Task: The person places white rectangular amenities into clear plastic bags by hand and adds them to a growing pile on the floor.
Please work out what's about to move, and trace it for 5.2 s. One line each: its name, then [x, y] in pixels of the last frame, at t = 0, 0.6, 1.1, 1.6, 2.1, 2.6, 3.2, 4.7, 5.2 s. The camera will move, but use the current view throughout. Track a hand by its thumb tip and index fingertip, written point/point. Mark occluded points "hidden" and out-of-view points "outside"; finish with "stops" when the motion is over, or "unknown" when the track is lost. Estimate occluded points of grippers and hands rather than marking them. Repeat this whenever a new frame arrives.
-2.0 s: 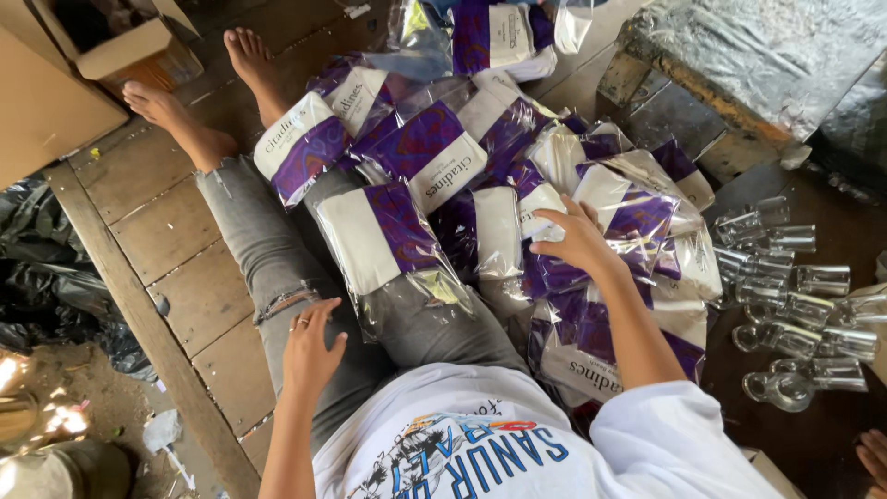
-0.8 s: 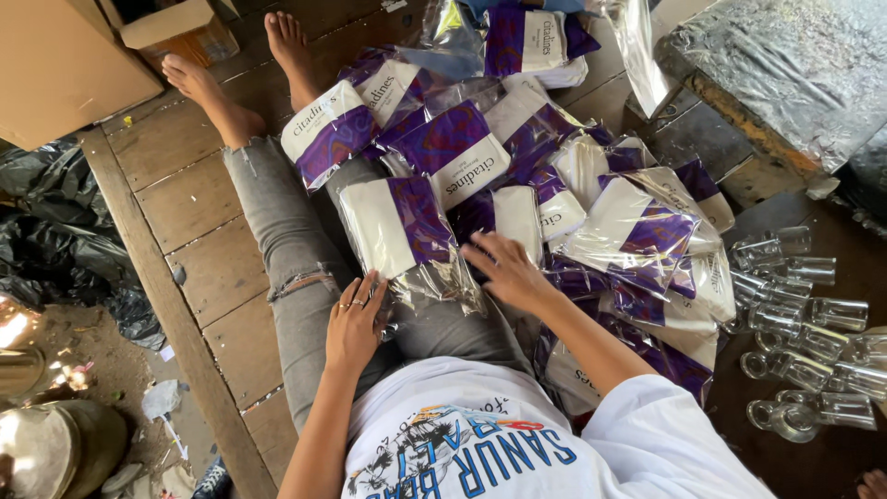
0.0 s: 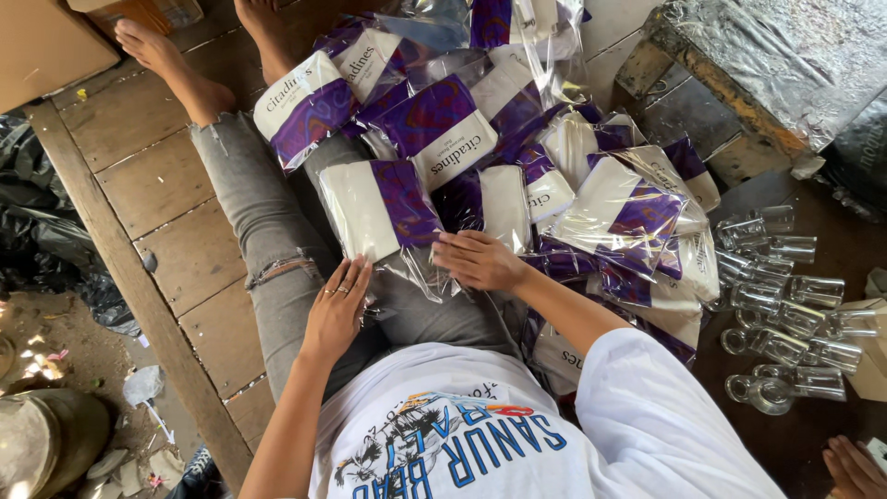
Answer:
white and purple pouch in clear plastic bag: [380, 211] [385, 212] [393, 229] [394, 250] [401, 249] [412, 246] [422, 258] [629, 221] [629, 221]
white and purple pouch in clear plastic bag: hidden hidden hidden hidden [519, 197] [519, 197] [519, 197] [505, 201] [494, 166]
left hand: [366, 296]/[371, 264] [354, 294]/[355, 273] [367, 301]/[369, 287] [347, 273]/[353, 279] [349, 267]/[341, 283] [363, 277]/[366, 282] [358, 270]/[365, 282] [335, 275]/[350, 260] [354, 266]/[360, 243]
right hand: [448, 272]/[431, 259] [442, 268]/[431, 258] [457, 257]/[449, 261] [463, 256]/[458, 275] [453, 256]/[460, 270] [382, 303]/[370, 270] [442, 328]/[438, 244] [525, 200]/[554, 172] [543, 184]/[562, 130]

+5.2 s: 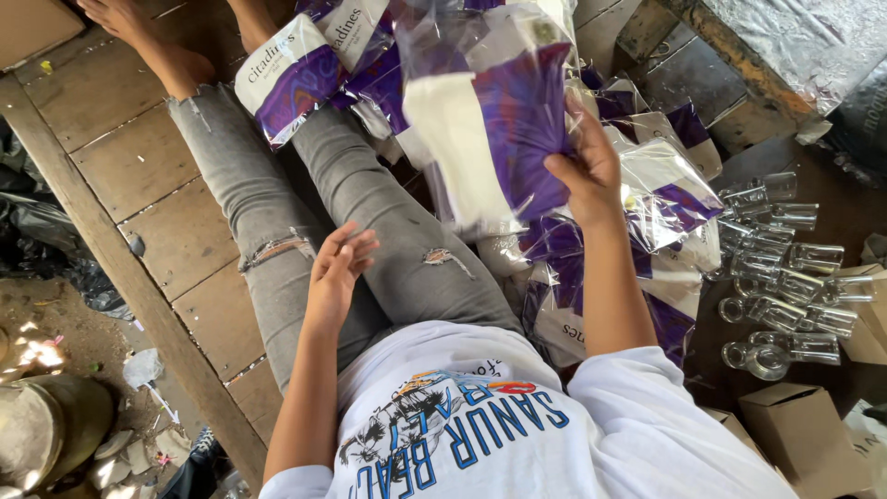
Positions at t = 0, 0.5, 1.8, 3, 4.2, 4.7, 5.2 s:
white and purple pouch in clear plastic bag: [492, 139] [436, 254] [478, 199] [362, 163] [438, 143] [379, 206] [413, 220]
left hand: [348, 247]/[353, 223] [422, 229]/[389, 167] [430, 244]/[405, 241] [316, 234]/[258, 178] [327, 206]/[346, 175] [324, 202]/[353, 188] [326, 238]/[352, 240]
right hand: [544, 158]/[565, 99] [447, 223]/[448, 190] [524, 165]/[537, 175] [445, 225]/[446, 184] [505, 198]/[538, 141] [431, 268]/[421, 256] [497, 173]/[526, 99]

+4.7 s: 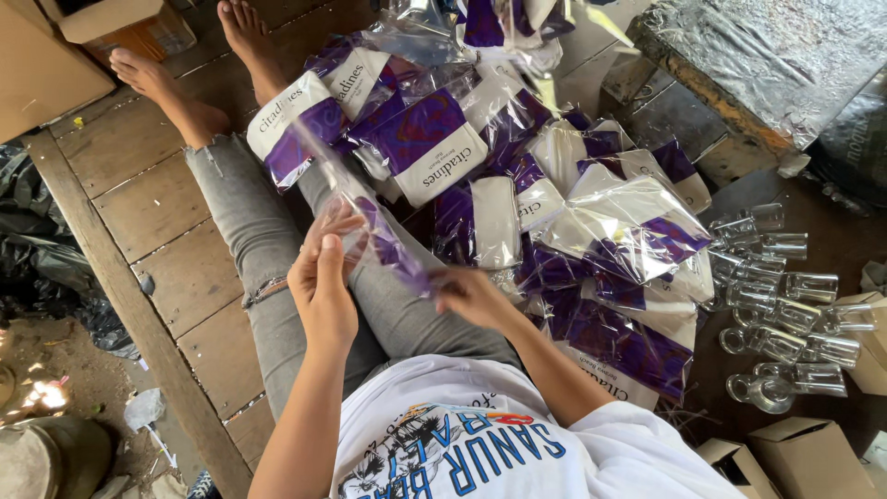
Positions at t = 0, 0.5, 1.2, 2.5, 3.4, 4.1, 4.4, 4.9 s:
white and purple pouch in clear plastic bag: [381, 238] [412, 250] [406, 298] [395, 284] [380, 234] [352, 227] stops
left hand: [329, 234]/[355, 221] [330, 266]/[353, 268] [292, 293]/[298, 282] [288, 222]/[306, 216] [362, 344]/[368, 342] [350, 318]/[344, 296] [356, 291]/[350, 269] [361, 306]/[347, 282]
right hand: [432, 297]/[422, 285] [488, 205]/[514, 139] [503, 228]/[500, 224] [436, 135]/[426, 160] [478, 292]/[466, 291] [412, 239]/[411, 208] [353, 331]/[328, 334] [380, 441]/[365, 449]

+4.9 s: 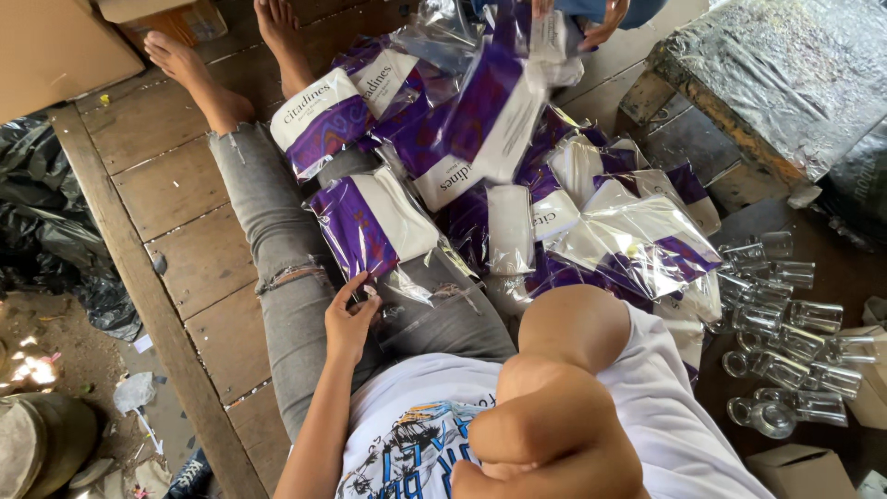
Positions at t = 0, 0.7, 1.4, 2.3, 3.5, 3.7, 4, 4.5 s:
left hand: [374, 300]/[362, 275] [386, 326]/[377, 294] [377, 327]/[373, 288] [373, 309]/[366, 285] [365, 327]/[374, 298] [363, 333]/[376, 307] [367, 331]/[375, 306] [371, 326]/[367, 298]
right hand: [419, 421]/[399, 430] [419, 317]/[413, 303] [383, 335]/[389, 330] [380, 335]/[385, 327] [613, 258]/[604, 208] [620, 239]/[629, 212] [615, 233]/[661, 173] [469, 325]/[454, 305]

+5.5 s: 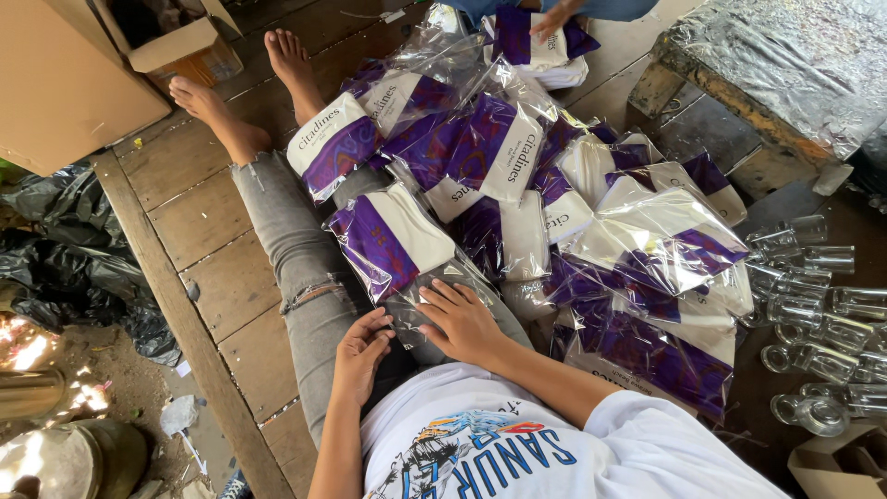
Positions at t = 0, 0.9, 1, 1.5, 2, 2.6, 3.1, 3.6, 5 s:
white and purple pouch in clear plastic bag: [392, 241] [392, 241] [392, 241] [392, 241] [392, 241] [391, 241] [396, 247] [410, 257] [415, 276]
left hand: [388, 339]/[381, 310] [381, 335]/[383, 311] [379, 334]/[386, 317] [375, 335]/[385, 319] [371, 343]/[386, 334] [389, 321]/[381, 318] [385, 325]/[384, 325] [378, 317]/[381, 317] [393, 287]/[361, 282]
right hand: [419, 329]/[417, 306] [421, 332]/[427, 317] [422, 331]/[428, 320] [437, 328]/[437, 333] [487, 259]/[477, 255] [473, 271]/[468, 262] [472, 282]/[474, 285] [489, 268]/[479, 281] [430, 308]/[414, 290]

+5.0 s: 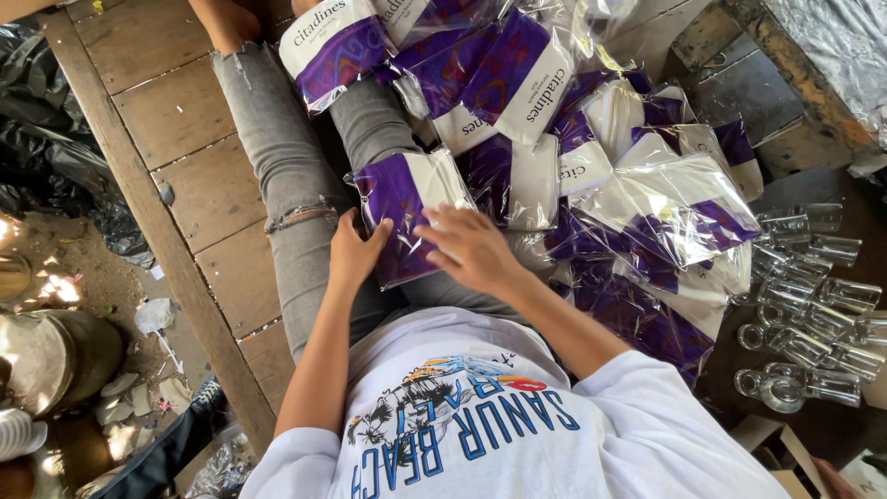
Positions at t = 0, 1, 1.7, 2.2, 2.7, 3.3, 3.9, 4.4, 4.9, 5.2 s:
white and purple pouch in clear plastic bag: [414, 212] [427, 230] [438, 230] [423, 221] [432, 237] [432, 228] [434, 229] [432, 228] [431, 229] [441, 231]
left hand: [389, 221]/[354, 210] [334, 193]/[355, 205] [421, 203]/[413, 164] [451, 248]/[429, 201] [434, 209]/[395, 170] [427, 211]/[403, 178] [428, 211]/[404, 181] [427, 212]/[403, 180] [426, 216]/[402, 183] [416, 218]/[402, 186]
right hand: [429, 251]/[414, 228] [474, 246]/[486, 193] [430, 329]/[403, 294] [447, 269]/[441, 228] [427, 201]/[421, 156] [416, 200]/[410, 178] [413, 199]/[410, 181] [413, 200]/[410, 181] [411, 203]/[408, 183] [449, 201]/[465, 167]

